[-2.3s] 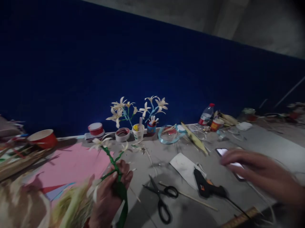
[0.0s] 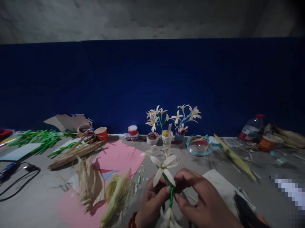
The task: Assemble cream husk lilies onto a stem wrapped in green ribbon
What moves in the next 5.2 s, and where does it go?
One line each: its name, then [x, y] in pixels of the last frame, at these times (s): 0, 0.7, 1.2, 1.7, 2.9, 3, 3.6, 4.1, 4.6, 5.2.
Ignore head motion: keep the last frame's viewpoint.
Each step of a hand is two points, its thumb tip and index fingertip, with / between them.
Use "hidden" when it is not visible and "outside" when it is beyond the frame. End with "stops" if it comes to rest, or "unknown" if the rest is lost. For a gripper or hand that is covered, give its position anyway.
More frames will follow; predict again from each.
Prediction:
cream husk lily sprig with green ribbon-wrapped stem: [168, 181] [165, 174] [166, 170] [169, 168] [169, 171] [169, 171] [166, 173] [166, 173] [163, 175] [164, 177]
left hand: [169, 188]/[169, 186] [165, 178]/[163, 179] [169, 178]/[166, 176] [173, 175]/[171, 174] [173, 178]/[170, 174] [173, 178]/[170, 174] [172, 177]/[171, 175] [170, 178]/[169, 180] [171, 178]/[170, 175] [170, 180]/[168, 179]
right hand: [180, 195]/[175, 190] [182, 198]/[174, 193] [178, 185]/[170, 183] [179, 182]/[176, 183] [181, 182]/[178, 184] [180, 181]/[178, 184] [179, 184]/[173, 184] [180, 183]/[173, 184] [178, 188]/[172, 186] [181, 188]/[172, 184]

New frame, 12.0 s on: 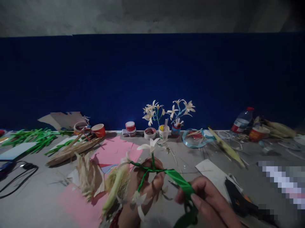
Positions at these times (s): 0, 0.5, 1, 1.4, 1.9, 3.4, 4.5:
cream husk lily sprig with green ribbon-wrapped stem: hidden [148, 172] [164, 181] [168, 184] [168, 184] [170, 183] [168, 180]

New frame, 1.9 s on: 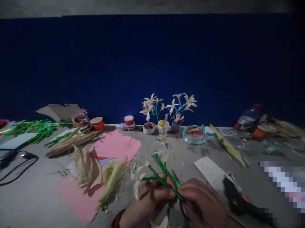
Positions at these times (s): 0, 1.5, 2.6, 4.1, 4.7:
cream husk lily sprig with green ribbon-wrapped stem: [163, 182] [165, 182] [164, 178] [177, 176] [172, 175]
left hand: [176, 196]/[175, 193] [174, 192]/[174, 187] [174, 184]/[174, 188] [182, 188]/[180, 180] [175, 182]/[171, 177]
right hand: [186, 200]/[178, 199] [189, 200]/[180, 195] [201, 206]/[195, 199] [187, 186]/[190, 193] [186, 183]/[183, 191]

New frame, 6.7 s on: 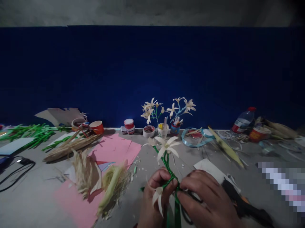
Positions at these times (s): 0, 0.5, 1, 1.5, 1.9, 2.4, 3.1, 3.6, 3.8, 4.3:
cream husk lily sprig with green ribbon-wrapped stem: [171, 172] [170, 175] [171, 178] [170, 175] [169, 174] [168, 174] [169, 175] [170, 181] [171, 180] [169, 177]
left hand: [175, 182]/[168, 184] [178, 187]/[170, 189] [179, 189]/[171, 192] [177, 187]/[171, 189] [175, 186]/[171, 188] [176, 185]/[168, 187] [178, 187]/[169, 189] [176, 189]/[172, 193] [177, 190]/[173, 193] [178, 188]/[176, 185]
right hand: [185, 190]/[177, 198] [189, 191]/[185, 195] [187, 187]/[185, 192] [186, 195]/[181, 189] [187, 192]/[178, 195] [191, 197]/[182, 203] [192, 192]/[182, 194] [197, 195]/[190, 199] [194, 191]/[190, 193] [194, 190]/[190, 194]

